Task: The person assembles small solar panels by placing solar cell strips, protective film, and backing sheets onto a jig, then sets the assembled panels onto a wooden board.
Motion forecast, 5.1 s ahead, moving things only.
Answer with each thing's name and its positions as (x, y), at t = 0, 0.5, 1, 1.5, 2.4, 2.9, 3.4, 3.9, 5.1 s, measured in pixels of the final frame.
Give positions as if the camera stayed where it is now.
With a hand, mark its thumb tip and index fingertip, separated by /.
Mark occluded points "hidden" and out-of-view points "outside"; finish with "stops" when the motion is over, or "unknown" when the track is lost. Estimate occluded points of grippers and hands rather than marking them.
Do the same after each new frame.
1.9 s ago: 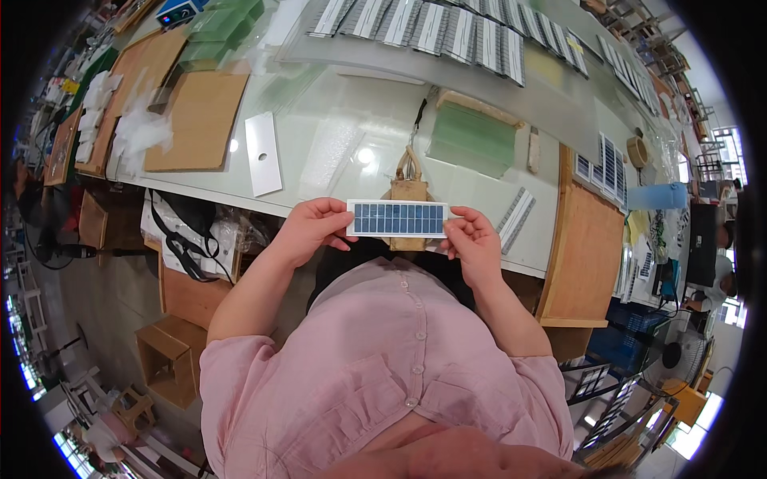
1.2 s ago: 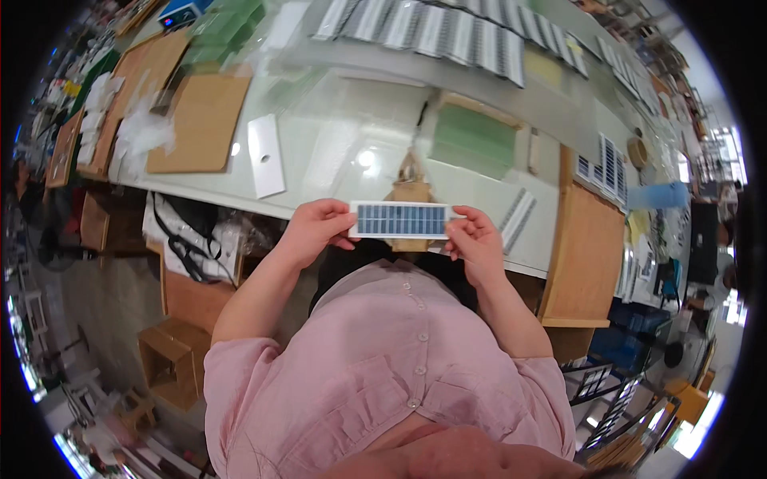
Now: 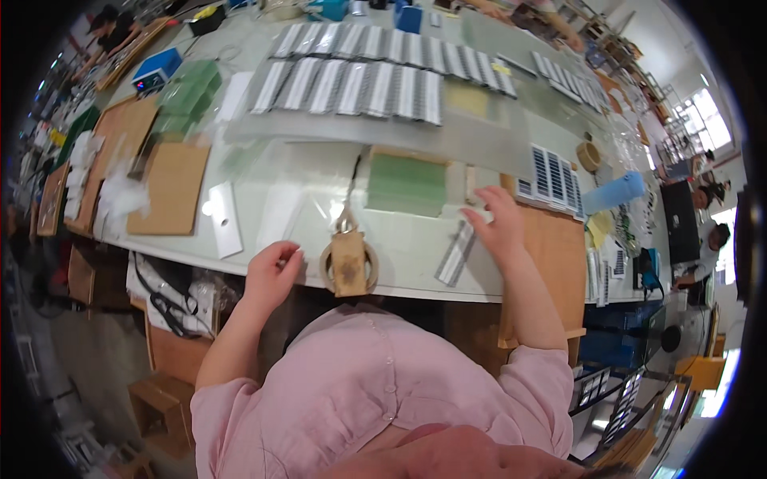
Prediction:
translucent film strip: hidden hidden (283, 224) (290, 229) (325, 262) (358, 259) (356, 257) (220, 223) hidden
clear glass plate: hidden (439, 201) (347, 267) stops
left hand: (298, 256)/(296, 250) (283, 236)/(280, 237) (276, 231)/(274, 232) (280, 236)/(288, 233) (307, 256)/(313, 250) (341, 236)/(339, 237) (340, 238)/(335, 237) (209, 208)/(208, 210) (319, 192)/(313, 192)
right hand: (477, 205)/(486, 193) (448, 182)/(449, 180) (382, 286)/(385, 270) (351, 267)/(351, 252) (337, 272)/(336, 251) (369, 281)/(378, 265) (368, 282)/(377, 268) (387, 283)/(391, 264) (386, 278)/(389, 266)

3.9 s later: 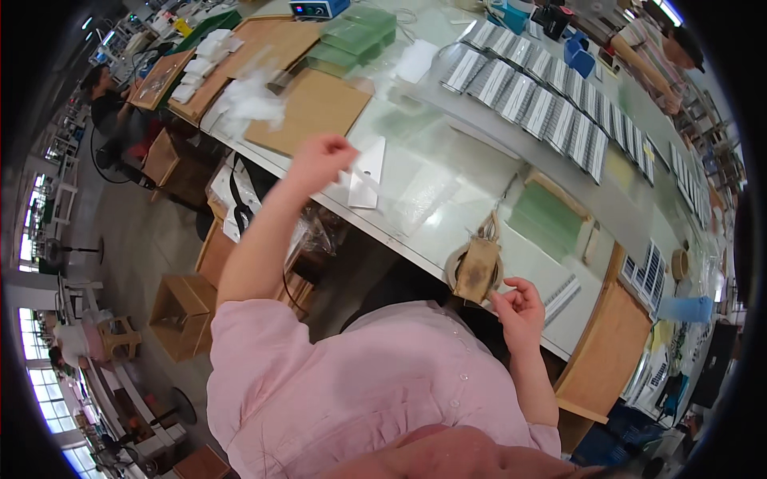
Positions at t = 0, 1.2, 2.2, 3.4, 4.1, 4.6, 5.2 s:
translucent film strip: hidden (445, 195) (483, 262) stops
left hand: (351, 151)/(347, 153) (464, 184)/(457, 182) (476, 232)/(474, 216) (474, 233)/(474, 212) (465, 237)/(465, 216) (456, 308)/(467, 297) (458, 304)/(467, 300)
right hand: (494, 296)/(504, 280) (496, 292)/(502, 282) (488, 282)/(497, 264) (478, 291)/(492, 277) (495, 294)/(507, 281) (548, 301)/(557, 291) (551, 304)/(560, 295)

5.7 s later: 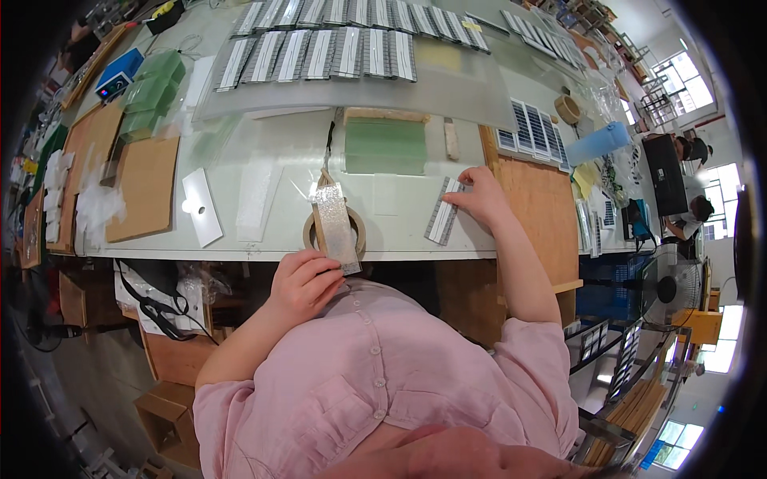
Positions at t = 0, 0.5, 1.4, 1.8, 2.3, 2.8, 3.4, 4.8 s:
solar cell strip: (446, 211) (444, 210) (377, 229) (337, 229) stops
right hand: (450, 200)/(464, 183) (448, 199)/(463, 186) (386, 195)/(386, 186) (328, 191)/(330, 189) (326, 195)/(327, 192) (333, 183)/(335, 177) (355, 189)/(345, 184) (353, 190)/(345, 184)

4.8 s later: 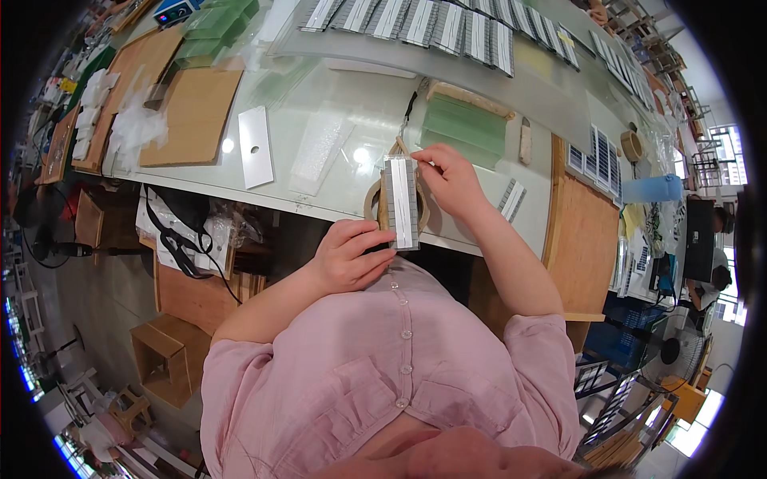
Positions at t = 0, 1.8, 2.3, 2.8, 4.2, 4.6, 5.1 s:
white backing sheet with hole: (255, 147) (255, 147) (255, 147) (256, 147) (402, 201) stops
left hand: (384, 259)/(390, 253) (385, 258)/(391, 251) (315, 207)/(313, 194) (252, 174)/(250, 167) (388, 198)/(377, 202) (388, 198)/(375, 201) (390, 197)/(386, 188)
right hand: (424, 167)/(416, 159) (424, 166)/(416, 159) (439, 167)/(434, 161) (445, 179)/(440, 172) (414, 241)/(426, 215) (413, 243)/(425, 218) (413, 257)/(414, 236)

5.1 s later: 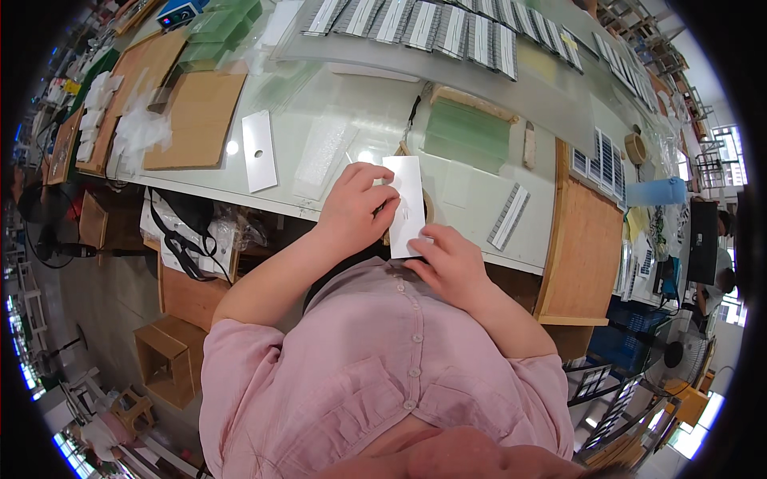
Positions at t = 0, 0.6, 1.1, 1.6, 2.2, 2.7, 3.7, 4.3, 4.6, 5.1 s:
solar cell strip: hidden (394, 217) (393, 219) (390, 221) (392, 221) (391, 223) (635, 206) (619, 185) (620, 178) (620, 178)
left hand: (394, 202)/(389, 194) (369, 214)/(367, 190) (349, 218)/(353, 220) (348, 218)/(354, 216) (350, 220)/(356, 217) (349, 221)/(354, 220) (343, 190)/(336, 192) (340, 197)/(334, 197) (339, 204)/(332, 202) (355, 209)/(350, 206)
right hand: (417, 262)/(418, 241) (435, 230)/(443, 211) (449, 227)/(452, 208) (445, 226)/(447, 205) (445, 227)/(448, 204) (443, 224)/(447, 211) (630, 229)/(628, 233) (617, 206)/(615, 209) (623, 209)/(625, 209) (495, 171)/(503, 157)

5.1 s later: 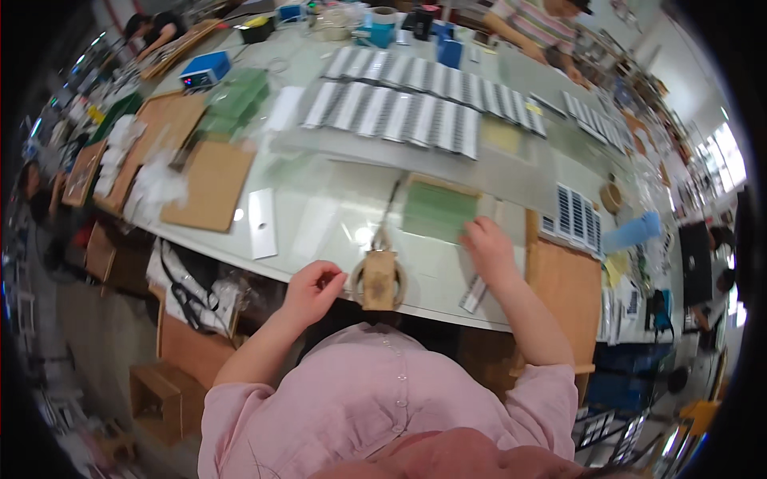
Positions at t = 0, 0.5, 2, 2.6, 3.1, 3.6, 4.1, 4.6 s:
translucent film strip: hidden hidden (378, 287) (388, 272) stops
left hand: (341, 278)/(336, 275) (318, 252)/(314, 243) (362, 285)/(364, 270) (383, 247)/(376, 225) (383, 252)/(373, 228) (383, 253)/(373, 230) (363, 247)/(352, 225) (374, 321)/(380, 307)
right hand: (464, 241)/(470, 229) (476, 217)/(474, 214) (390, 296)/(386, 282) (402, 295)/(410, 279) (401, 301)/(408, 285) (399, 303)/(405, 287) (418, 299)/(424, 282) (484, 277)/(500, 260)

